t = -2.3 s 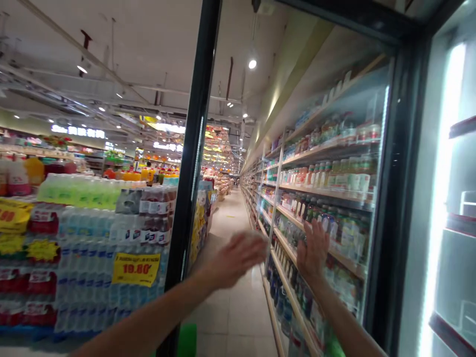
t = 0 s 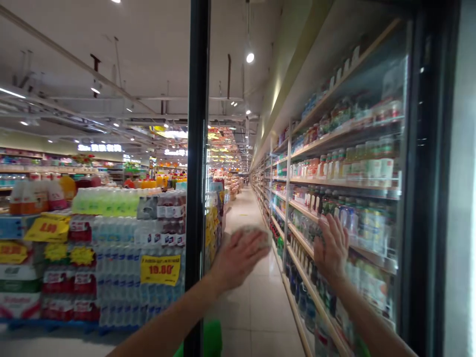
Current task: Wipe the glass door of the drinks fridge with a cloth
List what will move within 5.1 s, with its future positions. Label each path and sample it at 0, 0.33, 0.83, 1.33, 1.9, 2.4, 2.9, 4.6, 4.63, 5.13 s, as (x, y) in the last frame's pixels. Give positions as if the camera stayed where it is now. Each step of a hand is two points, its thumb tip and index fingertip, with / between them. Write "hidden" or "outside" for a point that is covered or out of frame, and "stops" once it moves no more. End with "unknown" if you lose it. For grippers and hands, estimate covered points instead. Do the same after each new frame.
crumpled pale cloth: (253, 238) (249, 222) (233, 169) (275, 204) (136, 191) (179, 285) hidden hidden hidden hidden
glass fridge door: (294, 238) (302, 239) (296, 238) (289, 232) (283, 234) (241, 265) hidden outside stops
left hand: (256, 255)/(267, 243) (250, 231)/(263, 218) (257, 203)/(264, 186) (271, 206)/(284, 196) (164, 200)/(157, 185) (180, 267)/(200, 255) unknown

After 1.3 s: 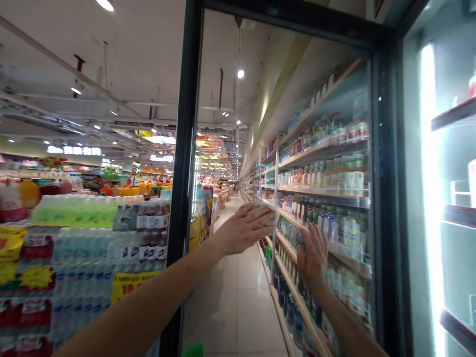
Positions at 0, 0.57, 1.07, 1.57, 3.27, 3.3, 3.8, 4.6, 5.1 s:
crumpled pale cloth: (260, 215) (114, 202) (155, 305) hidden outside hidden outside (429, 179) (440, 180)
glass fridge door: (274, 243) (268, 245) (222, 280) hidden outside stops
left hand: (256, 217)/(268, 207) (145, 211)/(138, 196) (157, 285)/(181, 270) unknown

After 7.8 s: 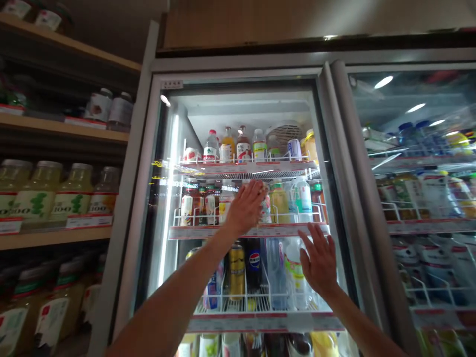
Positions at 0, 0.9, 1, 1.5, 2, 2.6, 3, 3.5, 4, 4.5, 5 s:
crumpled pale cloth: (258, 197) (173, 192) (193, 195) (232, 205) (203, 189) (243, 198) (246, 196) (216, 185) (213, 187) (233, 183) (254, 188)
left hand: (245, 197)/(250, 182) (201, 200)/(201, 185) (207, 204)/(205, 186) (221, 209)/(228, 194) (214, 198)/(219, 182) (234, 206)/(239, 190) (235, 203)/(241, 188) (228, 196)/(230, 181) (229, 196)/(229, 177) (217, 219)/(207, 196) (218, 220)/(207, 197)
right hand: (303, 249)/(299, 231) (281, 214)/(279, 199) (281, 214)/(279, 200) (282, 215)/(279, 200) (283, 215)/(280, 200) (284, 214)/(280, 201) (285, 214)/(280, 201) (286, 214)/(281, 201) (285, 214)/(279, 199) (226, 199)/(229, 181) (267, 199)/(260, 182)

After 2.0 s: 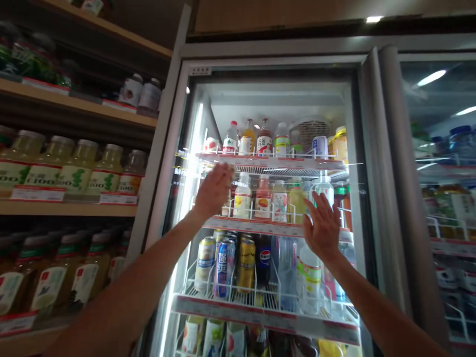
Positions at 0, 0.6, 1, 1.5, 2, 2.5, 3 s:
crumpled pale cloth: (224, 179) (263, 193) (267, 191) (238, 177) (235, 178) (255, 176) (276, 184)
left hand: (234, 189)/(240, 174) (253, 199)/(260, 183) (255, 197)/(262, 182) (248, 189)/(252, 173) (249, 189)/(251, 169) (235, 210)/(228, 187) (236, 211)/(229, 187)
right hand: (305, 215)/(303, 198) (306, 214)/(303, 200) (308, 214)/(303, 200) (309, 214)/(304, 200) (307, 214)/(303, 197) (246, 192)/(251, 173) (288, 196)/(283, 178)

